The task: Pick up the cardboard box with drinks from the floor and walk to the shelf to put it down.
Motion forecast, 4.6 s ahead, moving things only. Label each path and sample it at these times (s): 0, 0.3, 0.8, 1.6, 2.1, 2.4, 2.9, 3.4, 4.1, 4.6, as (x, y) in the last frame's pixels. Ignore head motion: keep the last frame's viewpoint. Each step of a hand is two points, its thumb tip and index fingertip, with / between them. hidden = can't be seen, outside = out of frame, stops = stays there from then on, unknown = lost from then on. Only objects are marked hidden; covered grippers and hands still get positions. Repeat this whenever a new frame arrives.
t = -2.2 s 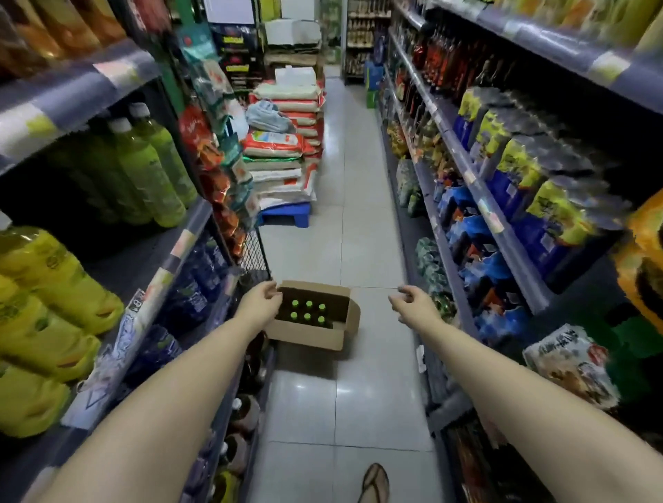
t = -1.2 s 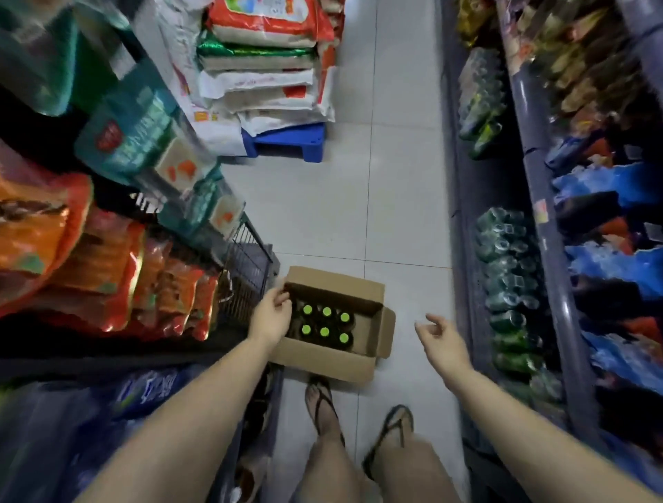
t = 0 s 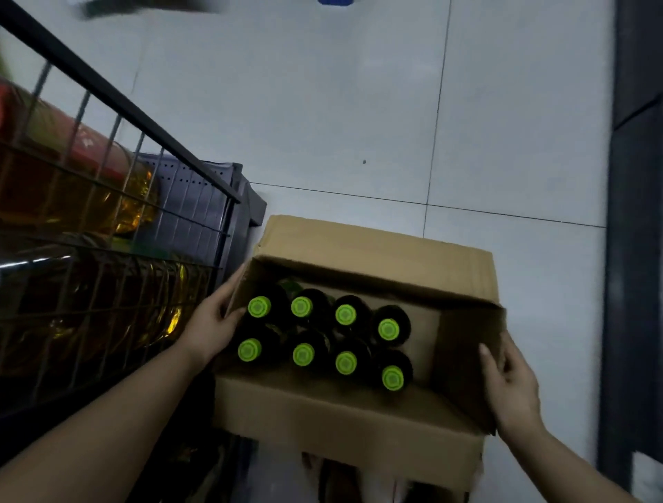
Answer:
open cardboard box: (357, 351) (423, 361) hidden hidden hidden hidden hidden hidden hidden hidden
green tea bottle with green cap: (391, 326) (464, 319) hidden hidden hidden hidden hidden hidden hidden hidden
green tea bottle with green cap: (393, 371) (482, 385) hidden hidden hidden hidden hidden hidden hidden hidden
green tea bottle with green cap: (349, 315) (406, 298) hidden hidden hidden hidden hidden hidden hidden hidden
green tea bottle with green cap: (308, 351) (364, 349) hidden hidden hidden hidden hidden hidden hidden hidden
green tea bottle with green cap: (307, 309) (344, 288) hidden hidden hidden hidden hidden hidden hidden hidden
green tea bottle with green cap: (256, 346) (290, 371) hidden hidden hidden hidden hidden hidden hidden hidden
left hand: (245, 308)/(249, 262) (264, 314)/(269, 253) unknown
right hand: (482, 344)/(487, 322) (612, 350)/(610, 313) unknown

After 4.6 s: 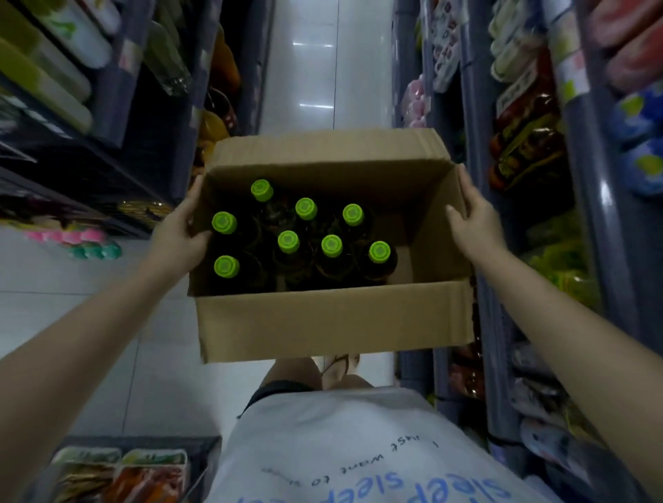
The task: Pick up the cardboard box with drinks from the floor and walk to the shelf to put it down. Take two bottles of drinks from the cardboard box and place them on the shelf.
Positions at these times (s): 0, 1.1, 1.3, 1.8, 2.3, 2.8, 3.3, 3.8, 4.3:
open cardboard box: (331, 242) (326, 189) (327, 201) (327, 208) stops
green tea bottle with green cap: (353, 227) (337, 181) (338, 187) (338, 203) (339, 197) (339, 197) (350, 194) (344, 195) (353, 165)
green tea bottle with green cap: (377, 261) (346, 198) (345, 210) (342, 221) (343, 213) (343, 213) (344, 211) (342, 213) (339, 179)
green tea bottle with green cap: (309, 222) (319, 176) (321, 186) (321, 194) stops
green tea bottle with green cap: (292, 258) (311, 194) (314, 205) (310, 216) stops
green tea bottle with green cap: (272, 208) (303, 173) (306, 186) (306, 193) stops
green tea bottle with green cap: (236, 274) (291, 187) (295, 200) (295, 205) (296, 202) stops
left hand: (213, 230)/(200, 172) (278, 178)/(280, 154) (283, 191)/(285, 169) (285, 198)/(285, 177) (309, 193)/(311, 180) (347, 221)/(341, 209) (347, 215)/(345, 209) (348, 217)/(344, 208) (346, 184)/(343, 173)
right hand: (449, 204)/(464, 161) (376, 181)/(382, 164) (372, 192)/(378, 176) (371, 201)/(377, 185) (362, 194)/(367, 178) (339, 206)/(337, 192) (352, 200)/(352, 192) (344, 201)/(342, 191) (360, 171)/(357, 160)

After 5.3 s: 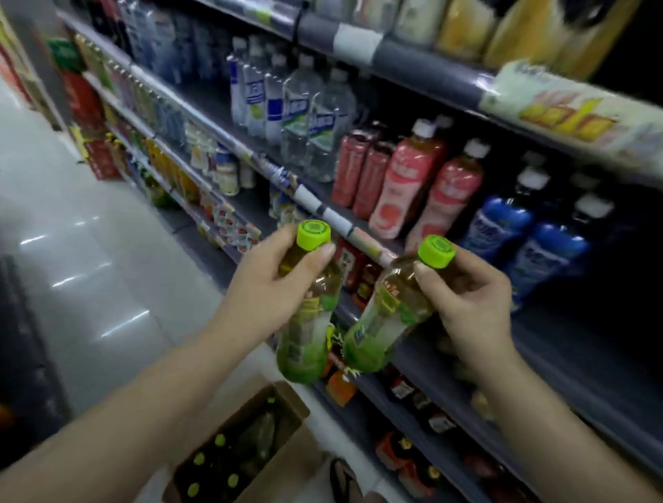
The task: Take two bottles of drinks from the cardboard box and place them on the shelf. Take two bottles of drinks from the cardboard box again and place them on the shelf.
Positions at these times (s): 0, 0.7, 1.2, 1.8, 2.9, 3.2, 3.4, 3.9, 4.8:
green tea bottle with green cap: (394, 306) outside outside outside outside outside outside outside hidden
green tea bottle with green cap: (308, 306) (625, 341) outside outside (640, 292) (635, 281) (636, 276) (661, 283) hidden
left hand: (329, 245)/(336, 246) outside outside outside (641, 321)/(611, 273) (639, 303)/(607, 256) (638, 302)/(604, 258) (587, 309)/(581, 284) (200, 399)/(190, 385)
right hand: (411, 268)/(419, 254) outside outside outside (643, 340)/outside (643, 326)/outside (640, 322)/outside (643, 340)/(660, 323) (211, 341)/(203, 330)

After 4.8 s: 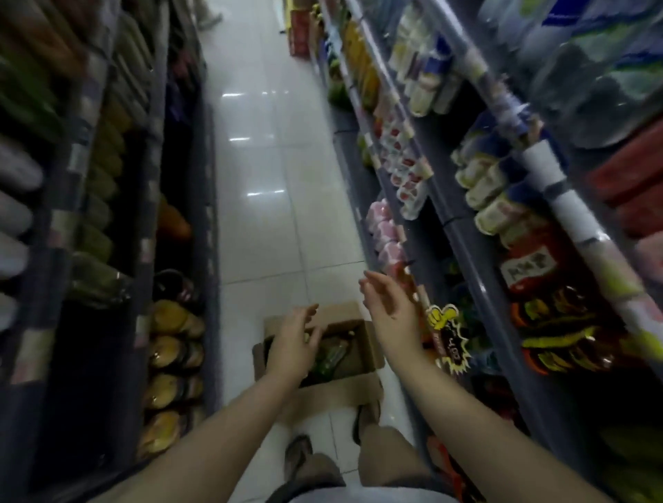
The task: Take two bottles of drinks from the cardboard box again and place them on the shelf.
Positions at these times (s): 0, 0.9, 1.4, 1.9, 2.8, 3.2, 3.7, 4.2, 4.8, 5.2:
green tea bottle with green cap: hidden (304, 337) (308, 342) (314, 335) (392, 271) (617, 427) hidden hidden hidden hidden
green tea bottle with green cap: hidden (301, 366) (304, 375) (302, 363) (347, 289) (500, 417) hidden hidden hidden hidden
left hand: (322, 324)/(319, 305) (305, 363)/(297, 355) (313, 377)/(300, 359) (311, 364)/(300, 349) (357, 260)/(353, 251) (593, 318)/(553, 291) unknown
right hand: (363, 287)/(361, 272) (311, 333)/(310, 327) (301, 346)/(308, 337) (315, 340)/(312, 327) (406, 261)/(409, 237) outside unknown

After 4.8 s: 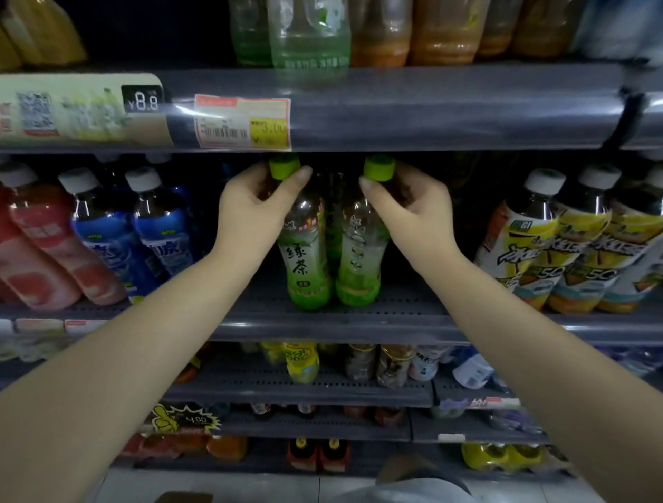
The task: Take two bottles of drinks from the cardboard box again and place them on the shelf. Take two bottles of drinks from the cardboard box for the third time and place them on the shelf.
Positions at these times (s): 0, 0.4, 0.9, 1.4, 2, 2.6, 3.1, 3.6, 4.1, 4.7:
green tea bottle with green cap: (365, 235) (346, 237) (339, 236) (323, 231) (322, 231) (319, 222) stops
green tea bottle with green cap: (300, 235) (293, 235) (283, 233) (277, 231) (275, 232) (266, 216) stops
left hand: (306, 163)/(306, 161) (292, 165)/(295, 166) (285, 177)/(285, 173) (273, 170)/(275, 168) (276, 173)/(273, 166) (137, 362)/(145, 322) outside outside outside outside
right hand: (363, 174)/(364, 168) (328, 184)/(333, 166) (316, 209)/(326, 181) (302, 200)/(315, 183) (298, 204)/(314, 177) (189, 331)/(218, 295) outside outside outside outside

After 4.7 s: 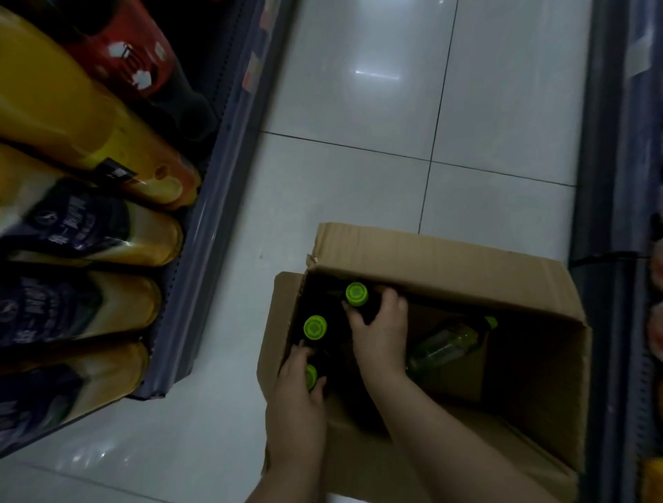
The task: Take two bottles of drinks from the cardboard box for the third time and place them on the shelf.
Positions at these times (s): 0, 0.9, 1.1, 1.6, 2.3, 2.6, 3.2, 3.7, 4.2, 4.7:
green tea bottle with green cap: (362, 308) outside hidden hidden hidden hidden hidden hidden hidden hidden
green tea bottle with green cap: (314, 374) (529, 500) hidden hidden hidden hidden hidden hidden hidden hidden
left hand: (323, 374)/(315, 341) (577, 415)/(542, 358) unknown
right hand: (348, 302)/(368, 293) outside unknown

